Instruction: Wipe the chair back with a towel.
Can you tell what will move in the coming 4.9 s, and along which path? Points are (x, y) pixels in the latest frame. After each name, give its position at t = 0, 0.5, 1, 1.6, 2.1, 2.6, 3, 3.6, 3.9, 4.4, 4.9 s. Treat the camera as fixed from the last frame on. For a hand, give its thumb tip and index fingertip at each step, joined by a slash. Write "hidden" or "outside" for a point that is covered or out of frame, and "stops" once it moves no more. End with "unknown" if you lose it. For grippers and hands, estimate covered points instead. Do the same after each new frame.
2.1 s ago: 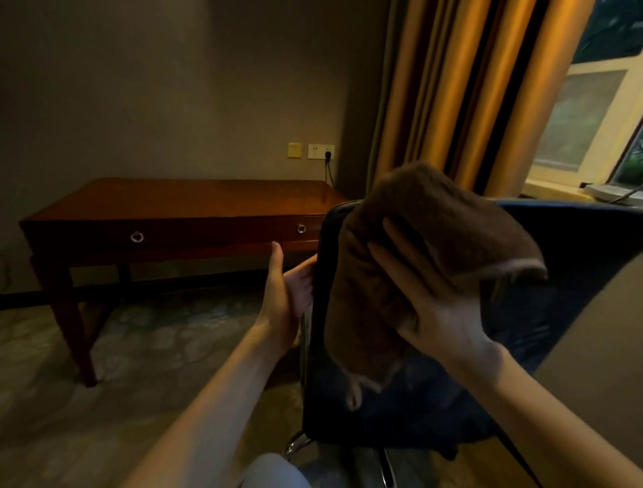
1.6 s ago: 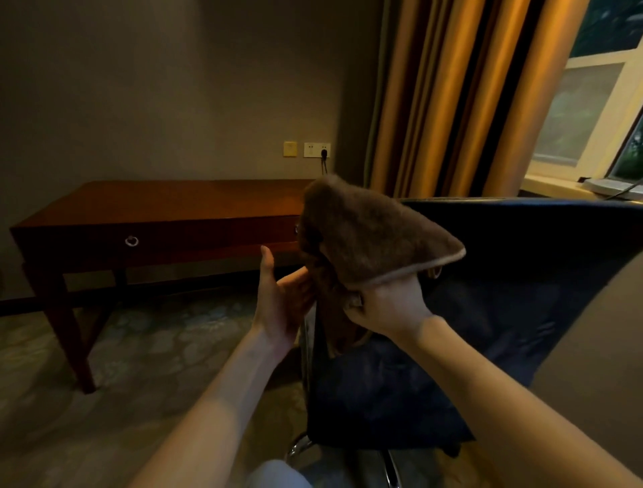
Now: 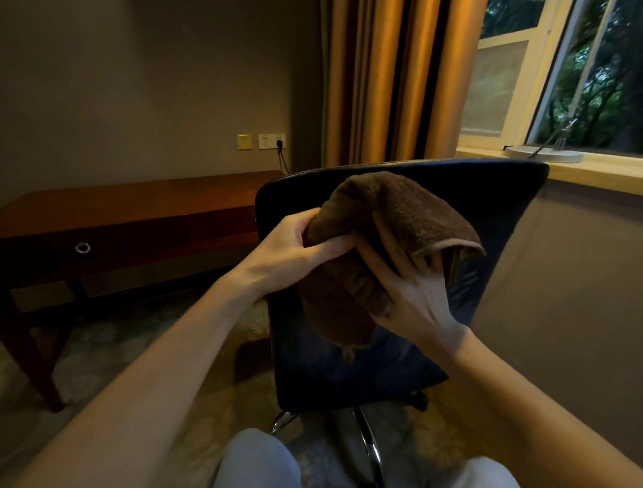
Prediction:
brown towel: (382, 247) (340, 255) (345, 300) (394, 271) (464, 270) (422, 268) (408, 303) (401, 283) (321, 292) (354, 285) (459, 353)
black swivel office chair: (392, 292) (385, 270) (379, 258) (368, 260) (354, 267) (346, 263) (346, 263) (361, 268) (379, 265) (384, 269) (365, 262)
left hand: (354, 237)/(352, 228) (281, 204)/(264, 177) (261, 205)/(243, 171) (320, 196)/(274, 153) (310, 192)/(275, 152) (351, 190)/(334, 152) (343, 197)/(335, 154) (271, 171)/(254, 164) (290, 172)/(283, 165) (290, 206)/(282, 168) (443, 347)/(431, 276)
right hand: (354, 280)/(361, 229) (331, 261)/(333, 235) (340, 320)/(327, 294) (392, 277)/(388, 252) (459, 281)/(485, 245) (402, 282)/(423, 249) (406, 315)/(412, 279) (384, 295)/(401, 266) (297, 318)/(310, 276) (352, 303)/(359, 266) (463, 307)/(443, 303)

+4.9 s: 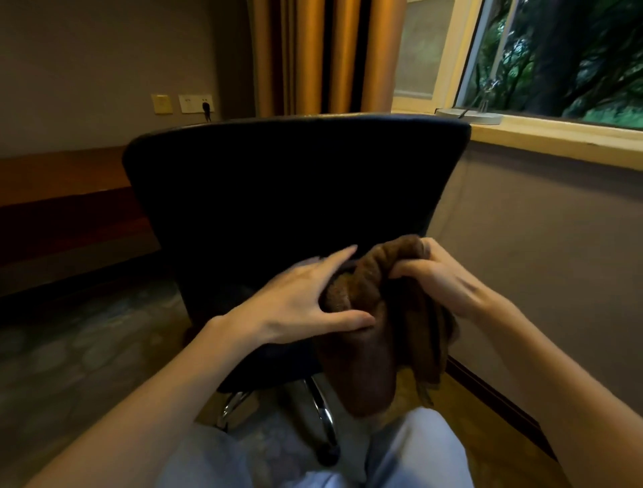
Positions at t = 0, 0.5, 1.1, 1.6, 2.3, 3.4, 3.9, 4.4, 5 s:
brown towel: (387, 322) (385, 303) (356, 315) (444, 267) (356, 259) (418, 212) (260, 295) (237, 265) (224, 284)
black swivel office chair: (291, 236) (291, 236) (291, 236) (291, 236) (290, 227) (312, 234) (285, 224) (287, 227) (288, 220)
left hand: (370, 319)/(359, 244) (360, 278)/(339, 247) (354, 275)/(330, 254) (166, 232)/(165, 234) (171, 247)/(184, 231) (205, 244)/(207, 235) (175, 245)/(191, 235) (180, 254)/(195, 240) (119, 265)/(192, 268)
right hand: (390, 274)/(371, 271) (424, 256)/(401, 257) (367, 304)/(359, 300) (436, 260)/(459, 256) (332, 277)/(358, 243) (376, 233)/(402, 223) (229, 321)/(224, 309) (236, 274)/(237, 254) (202, 302)/(192, 282)

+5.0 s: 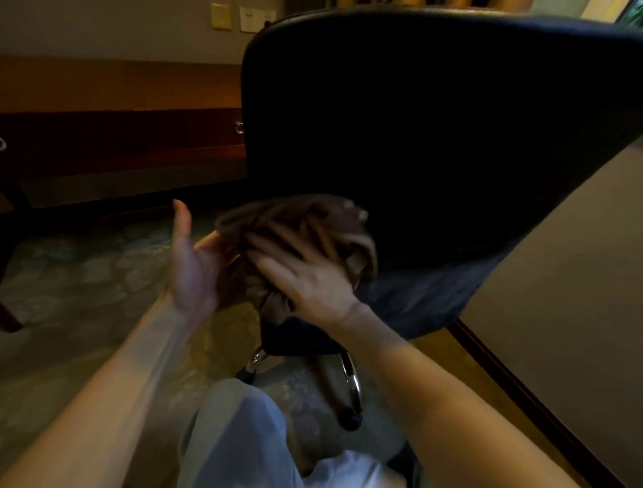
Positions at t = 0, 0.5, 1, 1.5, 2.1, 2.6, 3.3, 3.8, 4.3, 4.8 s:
brown towel: (299, 247) (307, 283) (341, 215) (303, 274) (318, 317) (432, 214) (303, 319) (330, 314) (346, 245) (298, 338)
black swivel office chair: (402, 181) (408, 188) (410, 191) (381, 182) (396, 182) (395, 188) (361, 203) (369, 193) (369, 195) (350, 210)
left hand: (185, 205)/(263, 220) (193, 224)/(258, 239) (205, 233)/(265, 247) (201, 236)/(262, 249) (218, 239)/(262, 255) (235, 261)/(262, 267) (212, 259)/(246, 267) (232, 258)/(250, 262) (198, 257)/(252, 265) (191, 257)/(249, 266)
right hand: (271, 263)/(264, 239) (277, 304)/(267, 289) (301, 231)/(300, 203) (274, 289)/(267, 279) (294, 345)/(275, 339) (396, 244)/(398, 197) (276, 334)/(265, 319) (305, 331)/(292, 322) (309, 269)/(317, 241) (283, 360)/(262, 338)

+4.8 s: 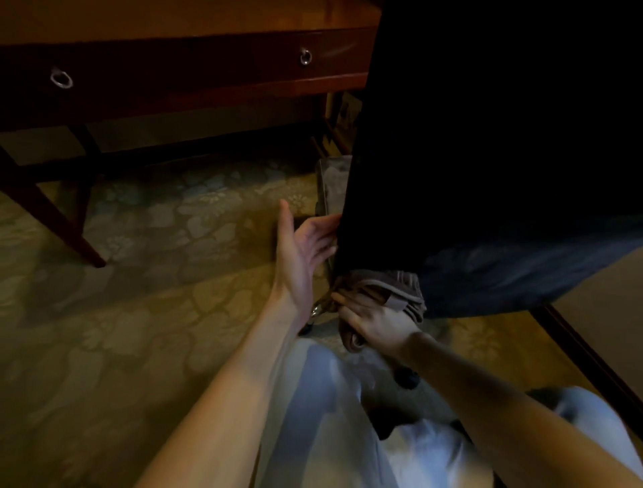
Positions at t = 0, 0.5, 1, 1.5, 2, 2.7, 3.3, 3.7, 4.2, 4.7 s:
brown towel: (377, 302) (380, 319) (570, 265) outside outside outside outside outside outside outside
black swivel office chair: (487, 156) (520, 143) (625, 144) (621, 189) (641, 170) outside outside outside outside outside
left hand: (281, 210)/(339, 222) (351, 223)/(355, 219) (362, 154)/(381, 154) outside outside outside outside outside outside outside/(570, 5)
right hand: (359, 323)/(339, 300) (365, 347)/(345, 329) (519, 279)/(543, 235) outside outside outside outside unknown

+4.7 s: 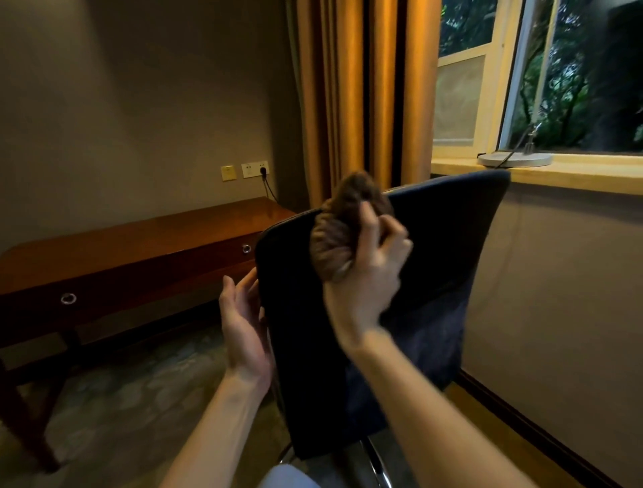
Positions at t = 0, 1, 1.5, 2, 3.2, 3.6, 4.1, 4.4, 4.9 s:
brown towel: (347, 226) (335, 376) (361, 369) (390, 303) (436, 277) (352, 377) (335, 414) (434, 327) (385, 333)
black swivel office chair: (372, 307) (365, 279) (358, 275) (350, 280) (352, 278) (349, 287) (343, 288) (348, 286) (340, 292)
left hand: (230, 279)/(270, 267) (256, 348)/(276, 343) (263, 371)/(286, 366) (273, 381)/(292, 374) (275, 363)/(275, 357) (260, 369)/(269, 357) (274, 363)/(264, 358) (285, 360)/(261, 360) (277, 359)/(262, 359)
right hand: (337, 248)/(360, 202) (323, 396)/(328, 364) (362, 369)/(372, 348) (377, 310)/(400, 290) (417, 287)/(440, 268) (336, 392)/(342, 365) (327, 424)/(337, 398) (412, 336)/(437, 326) (363, 336)/(381, 329)

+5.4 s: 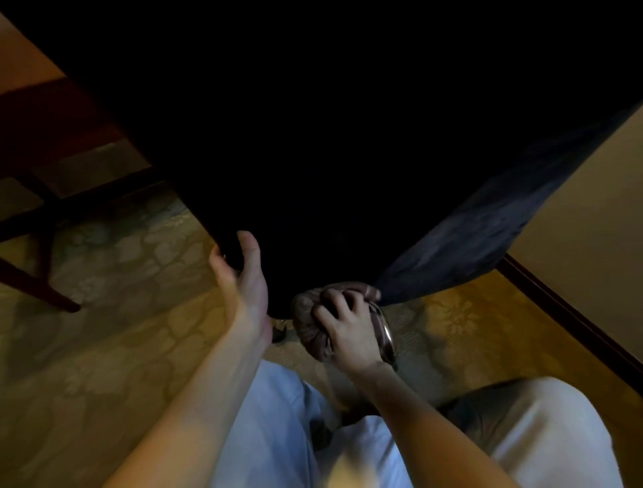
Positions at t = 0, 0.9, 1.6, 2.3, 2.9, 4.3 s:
brown towel: (330, 317) (390, 231) (381, 336) (331, 317) (288, 319) (369, 291)
black swivel office chair: (357, 141) (361, 127) (367, 131) (357, 144) (352, 133) (338, 131)
left hand: (248, 238)/(231, 235) (240, 242)/(239, 238) (251, 250)/(244, 242) (244, 244)/(244, 246) (235, 249)/(237, 248) (229, 216)/(189, 215)
right hand: (319, 339)/(319, 310) (356, 242)/(398, 208) (362, 363)/(357, 343) (316, 349)/(301, 312) (265, 335)/(253, 301) (346, 317)/(330, 283)

